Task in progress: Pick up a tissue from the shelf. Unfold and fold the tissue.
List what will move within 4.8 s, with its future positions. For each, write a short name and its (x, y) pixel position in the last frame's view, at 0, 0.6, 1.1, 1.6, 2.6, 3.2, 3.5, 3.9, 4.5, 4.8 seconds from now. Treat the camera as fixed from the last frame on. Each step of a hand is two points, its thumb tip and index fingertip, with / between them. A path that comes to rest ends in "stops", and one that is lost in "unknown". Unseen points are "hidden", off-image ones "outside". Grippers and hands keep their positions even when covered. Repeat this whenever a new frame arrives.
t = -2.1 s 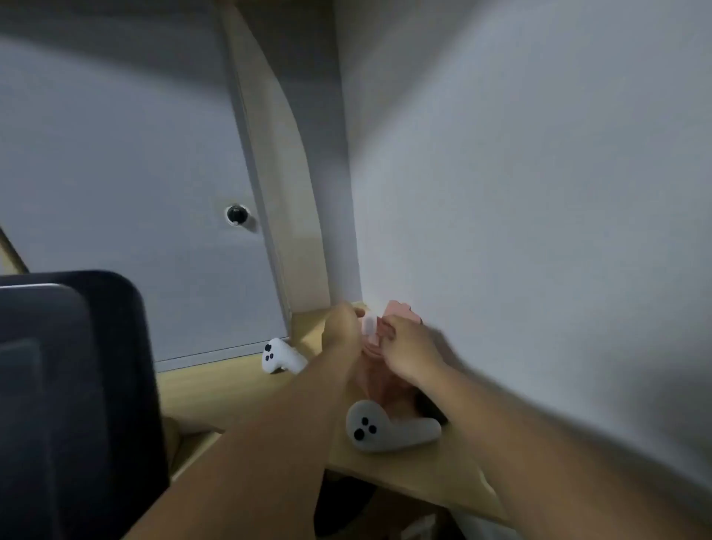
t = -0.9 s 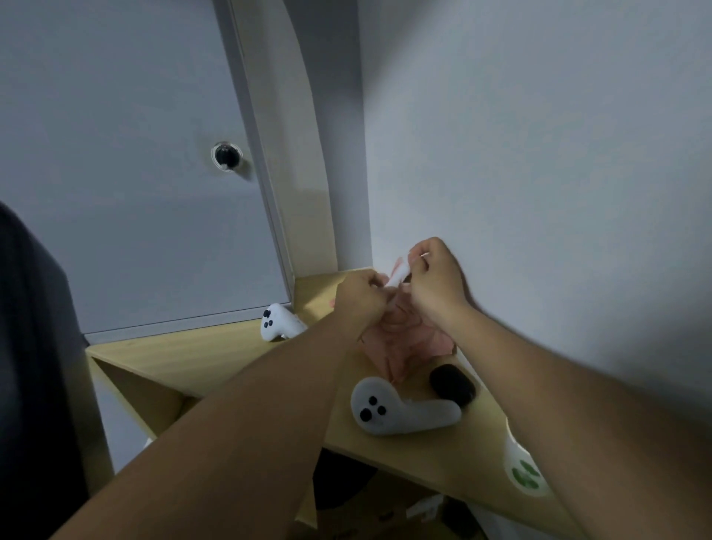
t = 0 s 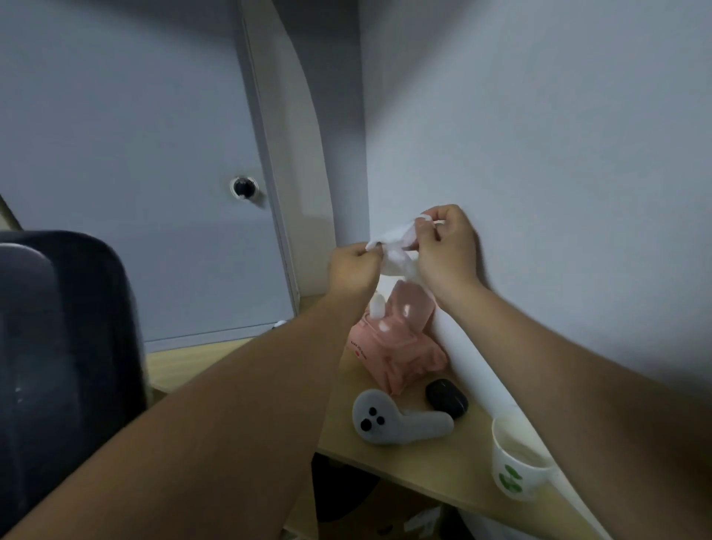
white tissue: (398, 254) (312, 305) hidden hidden hidden hidden hidden hidden outside outside
left hand: (379, 249)/(383, 258) (168, 191)/(249, 201) unknown
right hand: (429, 215)/(426, 215) (390, 80)/(383, 89) unknown

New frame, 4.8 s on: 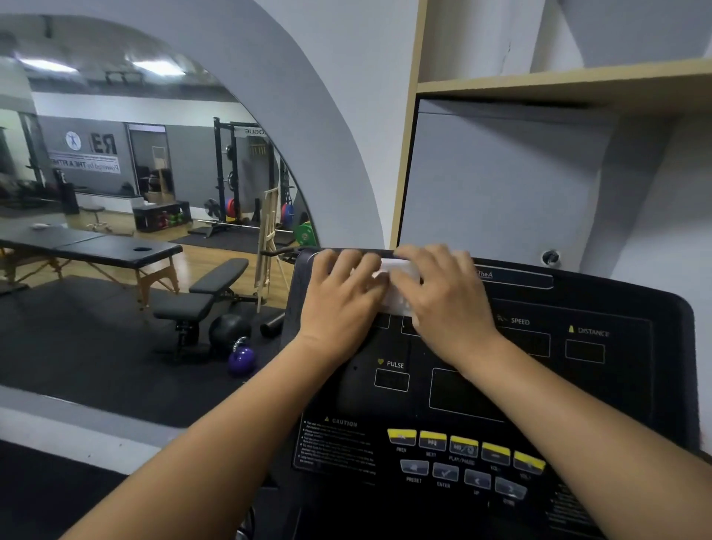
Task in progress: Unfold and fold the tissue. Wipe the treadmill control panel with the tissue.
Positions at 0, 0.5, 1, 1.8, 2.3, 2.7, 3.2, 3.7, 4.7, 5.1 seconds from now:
white tissue: (392, 284) (364, 273) (320, 276) (315, 270) (317, 268) (315, 280) (300, 320) (301, 298) (303, 318) (321, 314)
left hand: (368, 280)/(372, 276) (364, 322)/(356, 282) (328, 333)/(318, 294) (321, 324)/(313, 289) (327, 340)/(330, 327) (349, 364)/(357, 347) (353, 392)/(356, 346) (351, 396)/(357, 359) (352, 396)/(356, 364) (350, 394)/(356, 350)
right hand: (415, 283)/(399, 273) (377, 323)/(379, 282) (336, 330)/(332, 288) (326, 289)/(331, 262) (336, 291)/(322, 260) (339, 298)/(318, 274) (342, 313)/(311, 290) (318, 315)/(306, 292) (315, 348)/(308, 307) (332, 354)/(329, 314)

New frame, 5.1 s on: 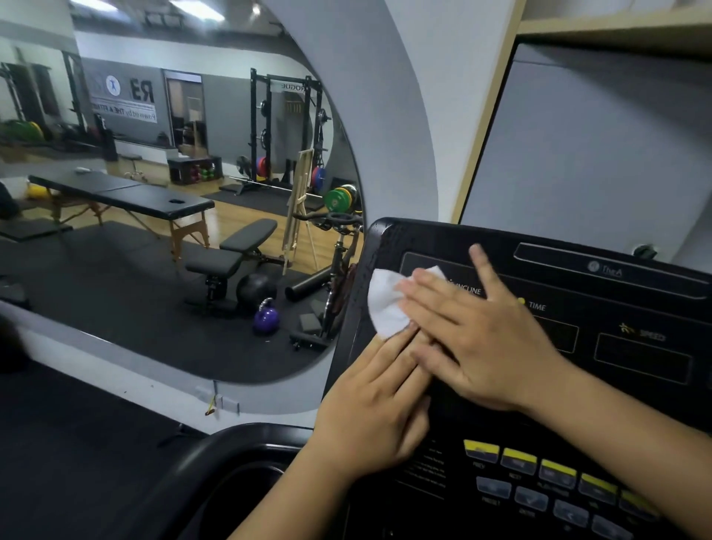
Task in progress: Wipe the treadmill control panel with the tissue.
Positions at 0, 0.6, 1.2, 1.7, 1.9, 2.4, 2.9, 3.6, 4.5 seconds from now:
white tissue: (396, 297) (364, 267) (377, 261) (379, 292) (387, 272) (393, 274) (380, 264) (380, 270) (471, 257)
right hand: (410, 348)/(403, 297) (387, 288)/(365, 248) (401, 258)/(376, 233) (391, 299)/(393, 263) (408, 286)/(403, 262) (380, 327)/(383, 282) (407, 292)/(390, 274) (384, 329)/(388, 282) (439, 314)/(459, 269)

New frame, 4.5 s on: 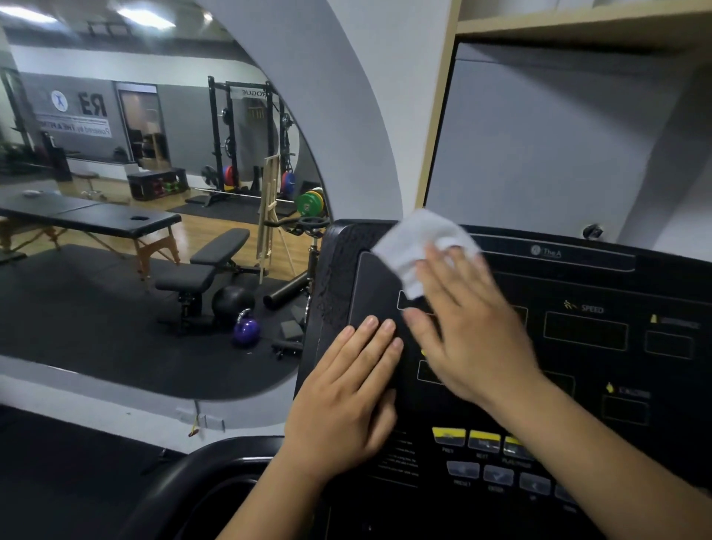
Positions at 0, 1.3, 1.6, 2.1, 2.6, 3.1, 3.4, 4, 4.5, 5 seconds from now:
white tissue: (423, 251) (538, 271) (559, 271) (674, 288) (478, 268) (485, 259) (555, 266) (539, 257) (441, 241) outside
left hand: (386, 384)/(394, 336) (387, 380)/(393, 336) (388, 381)/(395, 329) (443, 357)/(440, 286) (446, 333)/(439, 268) (441, 330)/(422, 260) (444, 332)/(422, 261) (443, 333)/(418, 259) (436, 330)/(402, 255) (443, 336)/(416, 264)
right hand: (397, 309)/(414, 264) (509, 323)/(524, 266) (483, 319)/(513, 263) (612, 330)/(629, 280) (460, 328)/(457, 269) (458, 316)/(453, 261) (525, 320)/(526, 270) (515, 307)/(527, 257) (425, 295)/(421, 243) (695, 332)/outside

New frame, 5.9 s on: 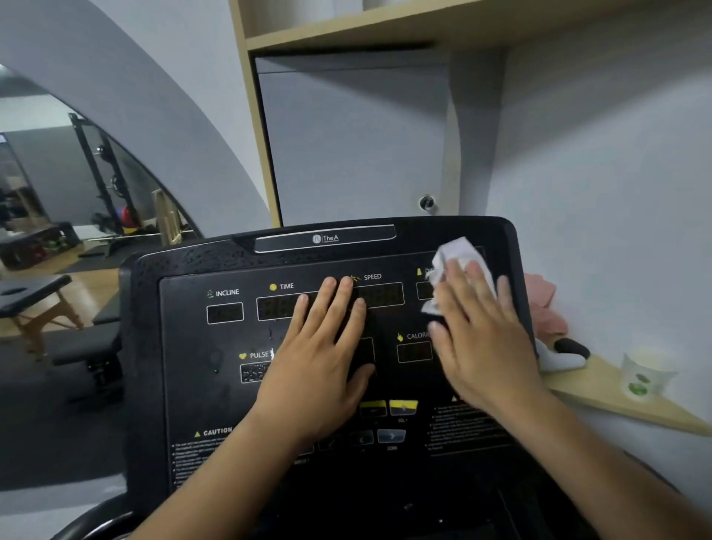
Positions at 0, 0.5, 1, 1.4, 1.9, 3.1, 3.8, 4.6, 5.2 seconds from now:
white tissue: (456, 272) (468, 266) (493, 261) (495, 281) (496, 267) (175, 400) (231, 279) (311, 321) (400, 264)
left hand: (366, 363)/(355, 300) (374, 357)/(356, 301) (374, 372)/(359, 314) (365, 383)/(348, 328) (343, 383)/(328, 334) (130, 465)/(133, 416) (169, 440)/(180, 406) (215, 413)/(224, 361) (327, 383)/(324, 331)
right hand: (432, 320)/(440, 275) (437, 306)/(457, 256) (466, 298)/(484, 258) (471, 323)/(487, 278) (454, 307)/(472, 265) (189, 464)/(172, 419) (236, 325)/(229, 280) (330, 367)/(313, 324) (389, 316)/(394, 266)

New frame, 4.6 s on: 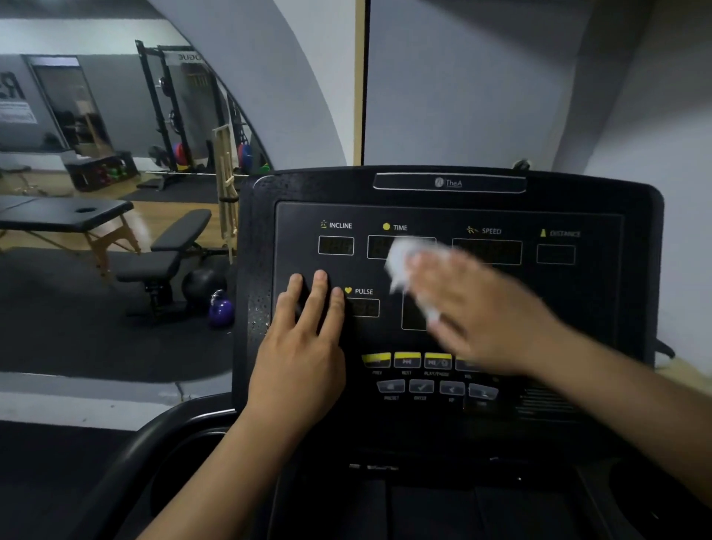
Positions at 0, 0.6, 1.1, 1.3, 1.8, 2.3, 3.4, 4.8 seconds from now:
white tissue: (415, 267) (526, 221) (562, 242) (509, 340) (584, 290) (606, 268) (639, 329) (301, 322)
left hand: (320, 338)/(325, 292) (433, 329)/(430, 279) (451, 331)/(435, 281) (449, 332)/(433, 282) (449, 332)/(436, 282) (458, 332)/(435, 284) (572, 408)/(559, 349) (329, 390)/(298, 339)
right hand: (431, 315)/(416, 270) (503, 274)/(515, 223) (514, 319)/(522, 267) (524, 367)/(515, 316) (582, 333)/(572, 292) (588, 311)/(590, 263) (582, 378)/(615, 325) (287, 405)/(272, 337)

